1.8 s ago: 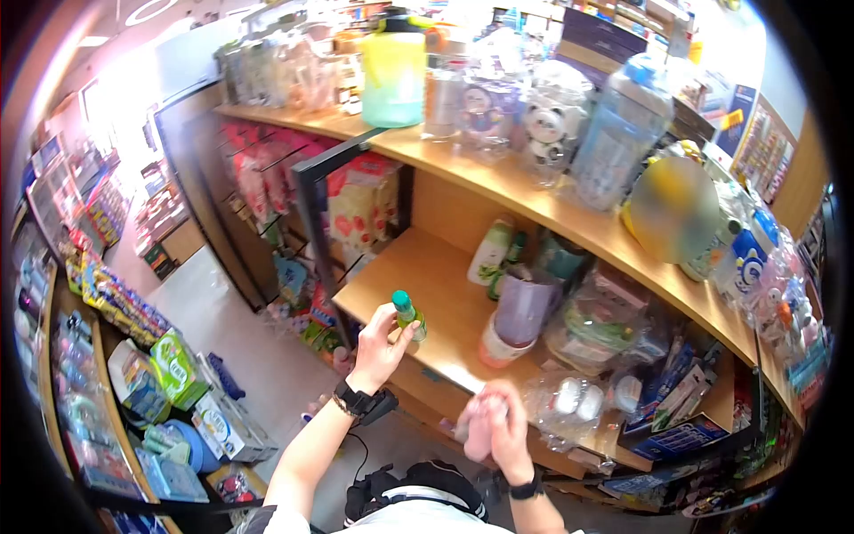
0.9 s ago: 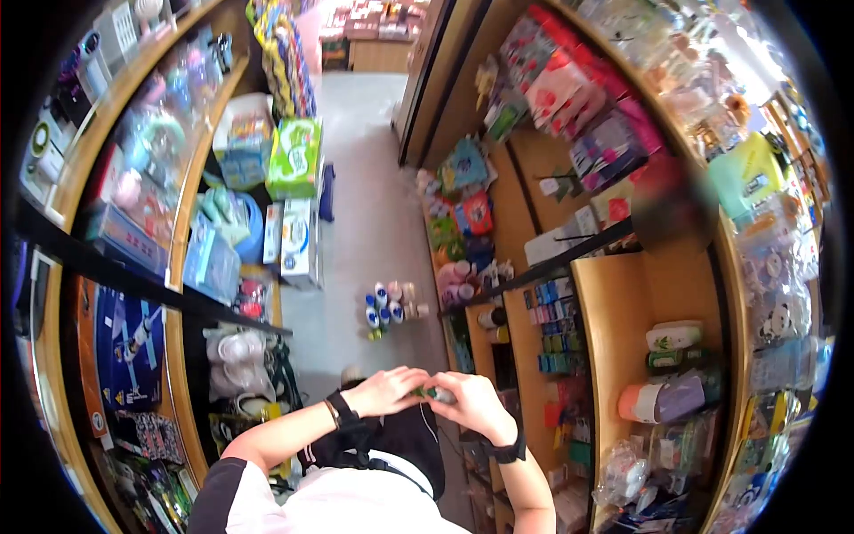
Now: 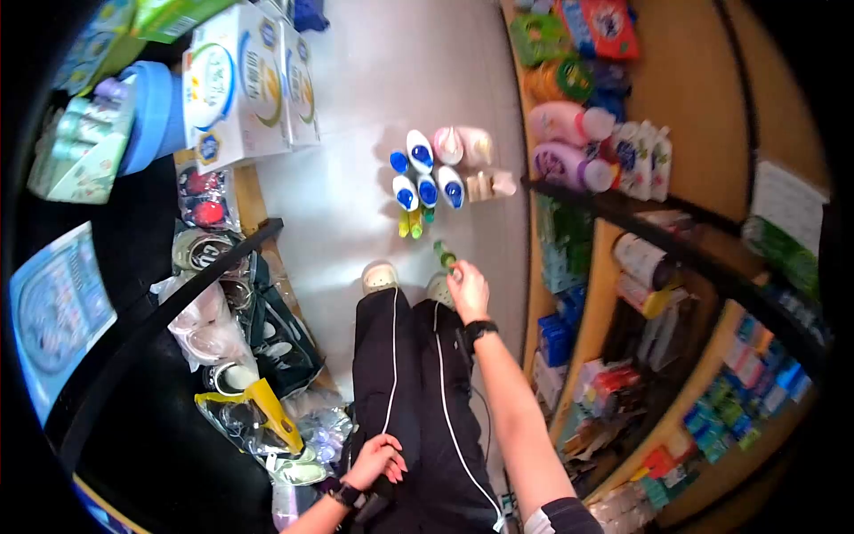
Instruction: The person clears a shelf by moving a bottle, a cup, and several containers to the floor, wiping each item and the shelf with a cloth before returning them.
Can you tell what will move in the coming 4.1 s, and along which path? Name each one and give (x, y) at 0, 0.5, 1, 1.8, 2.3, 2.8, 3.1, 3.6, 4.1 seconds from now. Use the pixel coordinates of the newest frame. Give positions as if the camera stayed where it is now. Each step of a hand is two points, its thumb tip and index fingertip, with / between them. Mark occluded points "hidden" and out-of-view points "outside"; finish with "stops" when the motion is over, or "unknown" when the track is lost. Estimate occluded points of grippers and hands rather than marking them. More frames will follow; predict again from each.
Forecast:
pink cleaning cloth: (458, 275) (434, 240) hidden hidden hidden hidden hidden outside hidden
small green bottle with teal cap: (446, 256) (431, 228) stops
left hand: (394, 451)/(398, 449) (391, 436)/(397, 439) (378, 438)/(387, 444) unknown
right hand: (451, 275)/(454, 267) (431, 242)/(432, 233) (440, 268)/(456, 245) outside unknown

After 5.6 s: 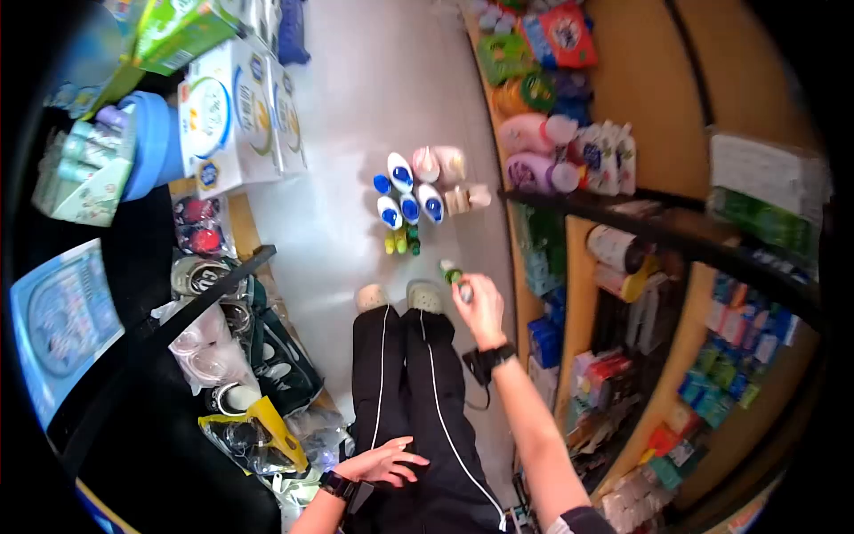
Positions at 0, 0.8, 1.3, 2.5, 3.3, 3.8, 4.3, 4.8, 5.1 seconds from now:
pink cleaning cloth: (466, 292) (427, 243) hidden hidden hidden hidden hidden outside (475, 392)
small green bottle with teal cap: (454, 275) (423, 234) stops
white bottle with light green cap: hidden hidden hidden hidden hidden hidden hidden outside (474, 349)
left hand: (402, 448)/(419, 444) (367, 415)/(383, 424) (373, 426)/(382, 423) unknown
right hand: (455, 285)/(465, 283) (419, 238)/(427, 233) (427, 262)/(444, 244) unknown

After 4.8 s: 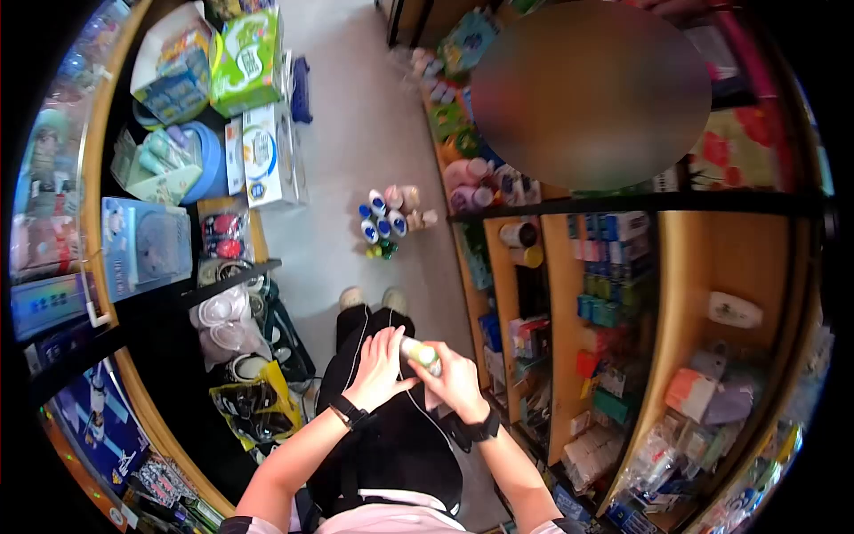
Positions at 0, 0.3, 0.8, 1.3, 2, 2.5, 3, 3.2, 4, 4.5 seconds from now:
pink cleaning cloth: (434, 391) (429, 324) (405, 266) (405, 270) (464, 399) (593, 445) (681, 471) (675, 468) (742, 426) (529, 391)
white bottle with light green cap: (420, 354) (426, 294) (409, 245) stops
small white lotion bottle: (734, 311) (734, 311) (734, 311) (734, 311) (734, 311) (734, 311) (734, 311) (735, 312) (688, 388) (493, 418)
left hand: (413, 378)/(400, 332) (381, 392)/(371, 392) (392, 360)/(391, 361) (394, 360)/(392, 361) (412, 357)/(394, 362) (627, 390)/(632, 367) (745, 338)/(762, 306) (729, 331)/(743, 294) (661, 395)/(701, 360) (480, 410)/(462, 354)
right hand: (414, 364)/(427, 346) (426, 301)/(438, 297) (407, 249)/(415, 247) (402, 258)/(412, 250) (460, 373)/(470, 383) (592, 456)/(602, 422) (683, 474)/(690, 448) (675, 472)/(684, 446) (728, 438)/(745, 425) (518, 411)/(536, 404)

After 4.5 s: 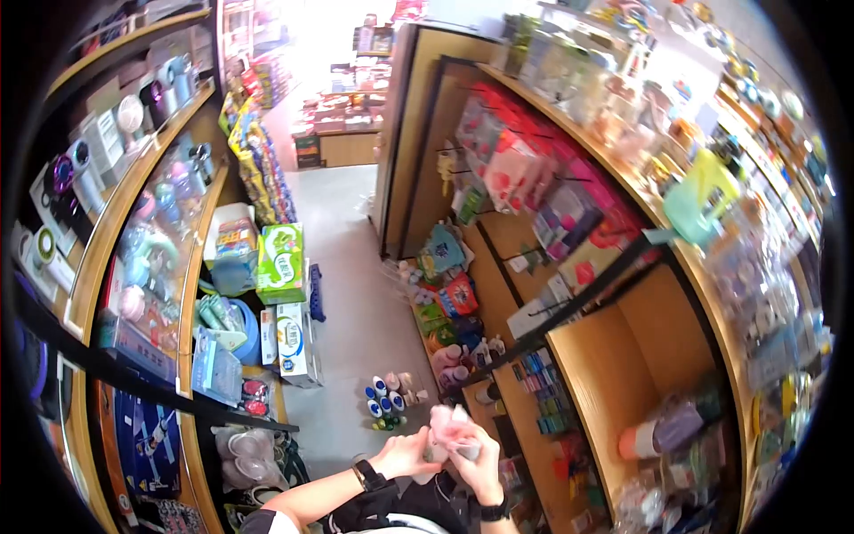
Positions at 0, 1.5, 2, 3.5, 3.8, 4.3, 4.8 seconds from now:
pink cleaning cloth: (452, 431) hidden (430, 457) outside outside outside outside
small white lotion bottle: (436, 450) (408, 408) (410, 408) hidden hidden hidden hidden
stacked purple and orange cups in plastic wrap: hidden hidden hidden (666, 424) (661, 422) (638, 435) (591, 501)
left hand: (440, 466)/(425, 436) (410, 480)/(416, 480) (414, 498)/(411, 497) (678, 450)/(676, 402) (666, 451)/(673, 406) (636, 465)/(649, 424) (589, 512)/(602, 484)
right hand: (450, 445)/(458, 438) (408, 417)/(415, 410) (426, 453)/(429, 445) outside/(593, 524) outside/(595, 524) outside/(585, 528) outside/(577, 529)

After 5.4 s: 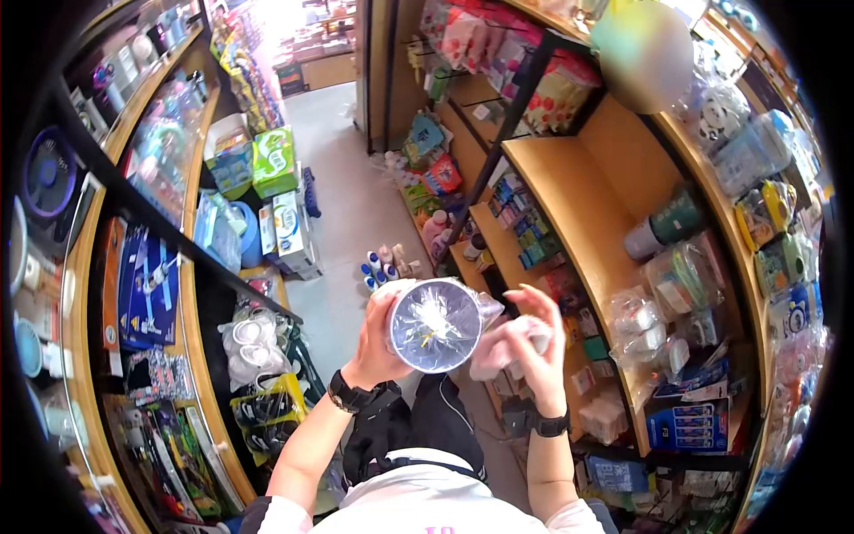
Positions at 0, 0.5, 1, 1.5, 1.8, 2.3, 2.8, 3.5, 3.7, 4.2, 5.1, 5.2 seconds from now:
pink cleaning cloth: (507, 347) (445, 281) (465, 303) (427, 311) (453, 281) (457, 344) (425, 377) (411, 354) (402, 346) (396, 339) (450, 387) (455, 374)
stacked purple and orange cups in plastic wrap: (431, 324) (409, 308) (404, 292) (396, 305) (394, 307) (386, 337) (400, 349) (396, 336) (387, 332) (380, 326) stops
left hand: (427, 349)/(396, 287) (412, 344)/(376, 289) (399, 326)/(368, 276) (393, 336)/(366, 288) (388, 342)/(360, 293) (398, 374)/(358, 325) (403, 367)/(381, 339) (395, 346)/(386, 331) (387, 340)/(378, 324) (380, 329)/(370, 316) (383, 354)/(381, 345) (395, 341)/(395, 333)
right hand: (509, 332)/(524, 289) (447, 316)/(447, 282) (472, 292)/(465, 285) (430, 330)/(420, 309) (454, 289)/(458, 266) (439, 334)/(431, 325) (415, 367)/(411, 361) (403, 341)/(402, 339) (395, 335)/(394, 331) (387, 329)/(397, 318) (443, 388)/(451, 382) (445, 380)/(453, 375)

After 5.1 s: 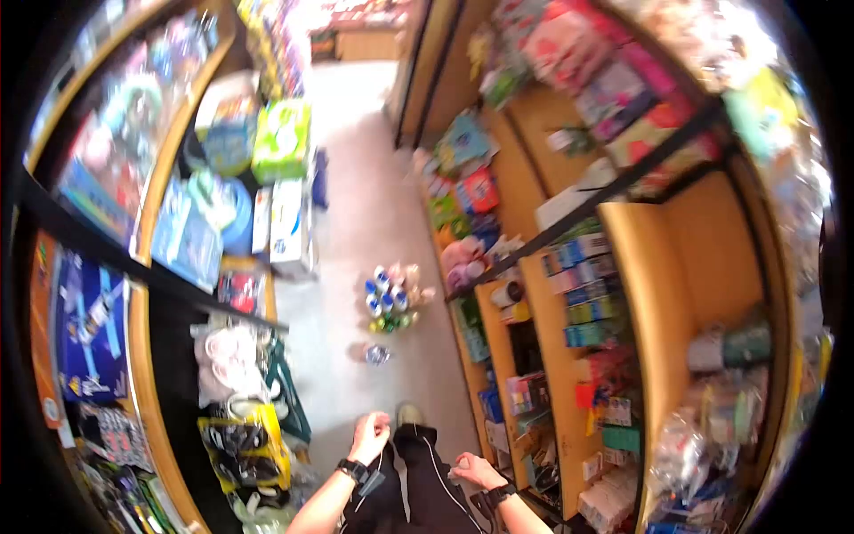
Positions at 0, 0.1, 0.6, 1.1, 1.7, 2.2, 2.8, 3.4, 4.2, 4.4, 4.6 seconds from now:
pink cleaning cloth: (458, 469) (471, 467) (622, 511) (667, 502) (660, 501) (658, 504) (657, 508) (662, 504) hidden hidden hidden
stacked teal and pale blue cups in plastic wrap: (730, 347) (730, 347) (730, 347) (731, 343) (728, 343) (720, 325) (725, 334) (723, 342) (594, 505) (566, 494) (539, 504)
left hand: (386, 426)/(385, 415) (408, 430)/(409, 419) (666, 412)/(670, 401) (728, 367)/(738, 322) (731, 363)/(739, 318) (719, 358)/(726, 312) (721, 372)/(730, 315) (714, 382)/(732, 330) (596, 524)/(643, 485) outside/(563, 502) outside/(526, 515)
right hand: (450, 471)/(458, 461) (460, 475)/(468, 465) (619, 514)/(611, 506) (666, 503)/(664, 491) (658, 502)/(657, 491) (656, 507)/(656, 495) (656, 511)/(654, 498) (660, 505)/(661, 493) unknown

